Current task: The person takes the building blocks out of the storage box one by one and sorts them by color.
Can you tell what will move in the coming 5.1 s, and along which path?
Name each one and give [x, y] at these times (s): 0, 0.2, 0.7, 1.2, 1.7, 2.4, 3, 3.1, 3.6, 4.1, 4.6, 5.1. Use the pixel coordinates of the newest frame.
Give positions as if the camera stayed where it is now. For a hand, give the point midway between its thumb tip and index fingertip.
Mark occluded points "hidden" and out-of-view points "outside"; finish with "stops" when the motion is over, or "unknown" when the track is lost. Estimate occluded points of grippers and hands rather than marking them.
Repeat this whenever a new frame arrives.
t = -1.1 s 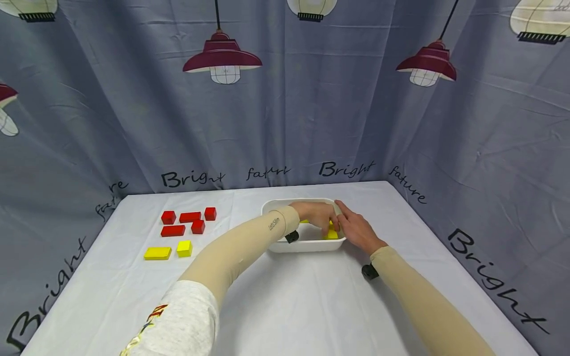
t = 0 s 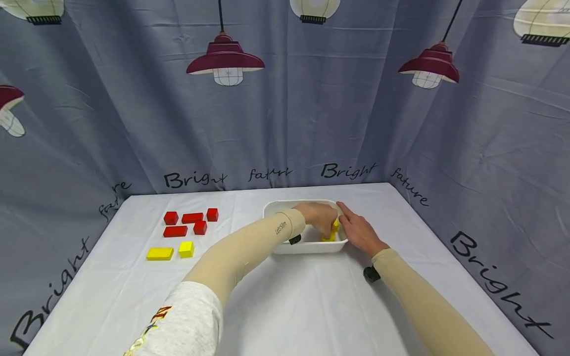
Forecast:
yellow cube block: [330, 236] [326, 236] [324, 234] [325, 224] [321, 217] [293, 214] [271, 215] [268, 215] [250, 223] [235, 231] [219, 238] [207, 242]
left hand: [334, 234] [332, 232] [331, 230] [328, 226] [325, 218] [299, 214] [275, 215] [271, 216] [254, 223] [239, 231] [224, 238] [212, 241]

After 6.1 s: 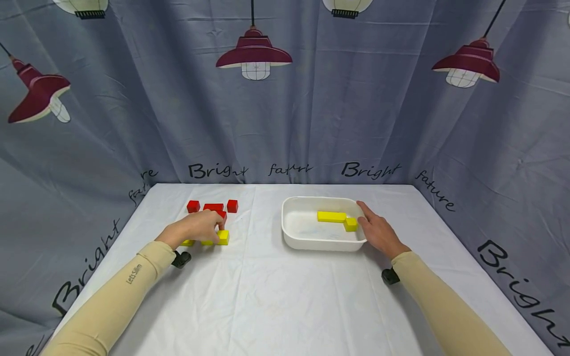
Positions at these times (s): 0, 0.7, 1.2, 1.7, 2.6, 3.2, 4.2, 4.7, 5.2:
left hand: [227, 237] [235, 230] [264, 218] [291, 208] [321, 204] [333, 209] [328, 217] stops

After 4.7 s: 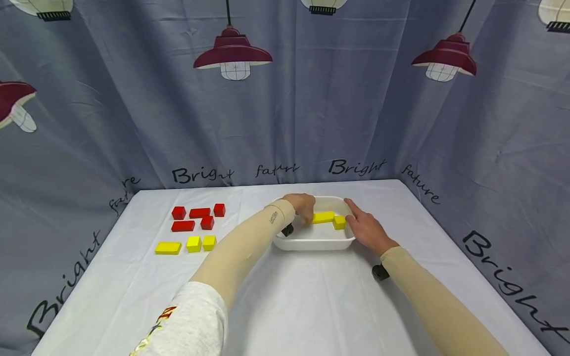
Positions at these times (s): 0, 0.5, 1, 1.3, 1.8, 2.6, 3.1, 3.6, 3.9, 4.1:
long yellow rectangular block: [322, 218] [321, 217] [320, 216] [318, 217] [313, 210] [295, 209] [270, 215] [244, 218] [229, 228] [221, 237]
left hand: [316, 218] [317, 216] [317, 214] [316, 212] [310, 210] [288, 209] [262, 216] [235, 219] [219, 228] [211, 235]

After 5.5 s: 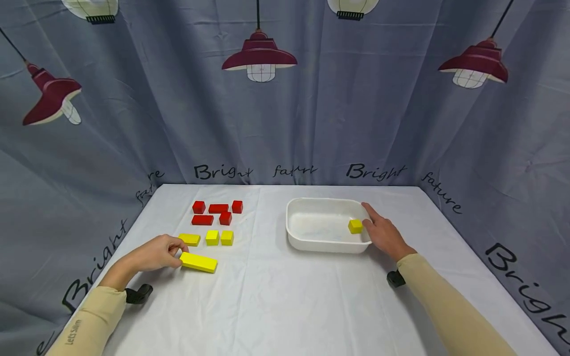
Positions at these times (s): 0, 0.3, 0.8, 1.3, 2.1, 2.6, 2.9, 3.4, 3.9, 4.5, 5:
long yellow rectangular block: [199, 262] [191, 263] [184, 259] stops
left hand: [190, 260] [184, 262] [177, 260] [175, 256] [175, 256] [185, 239] [208, 235] [245, 229] [280, 219] [314, 204] [331, 204]

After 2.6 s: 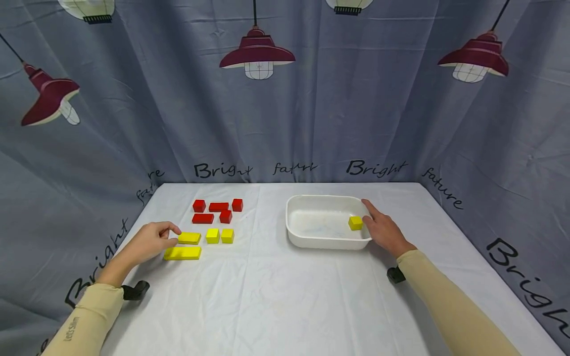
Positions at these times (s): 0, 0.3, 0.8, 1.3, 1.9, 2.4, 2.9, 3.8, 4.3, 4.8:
left hand: [186, 238] [208, 233] [244, 227] [279, 217] [313, 201] [330, 201] [340, 203] [353, 214] [359, 220] [361, 220]

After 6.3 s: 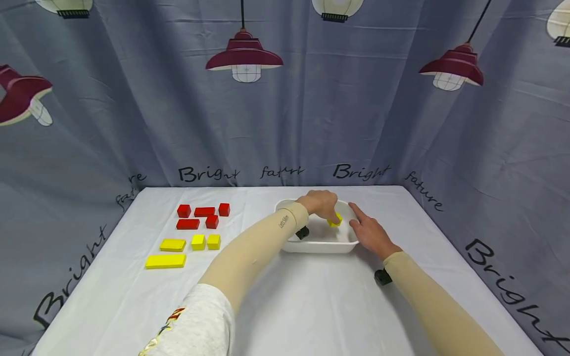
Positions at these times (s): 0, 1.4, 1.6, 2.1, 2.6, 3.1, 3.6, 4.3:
yellow cube block: [335, 221] [320, 217] [317, 218] [299, 224] [273, 229] [251, 240] [234, 249] [214, 258]
left hand: [341, 218] [322, 218] [317, 219] [299, 224] [275, 229] [253, 239] [236, 249] [221, 259]

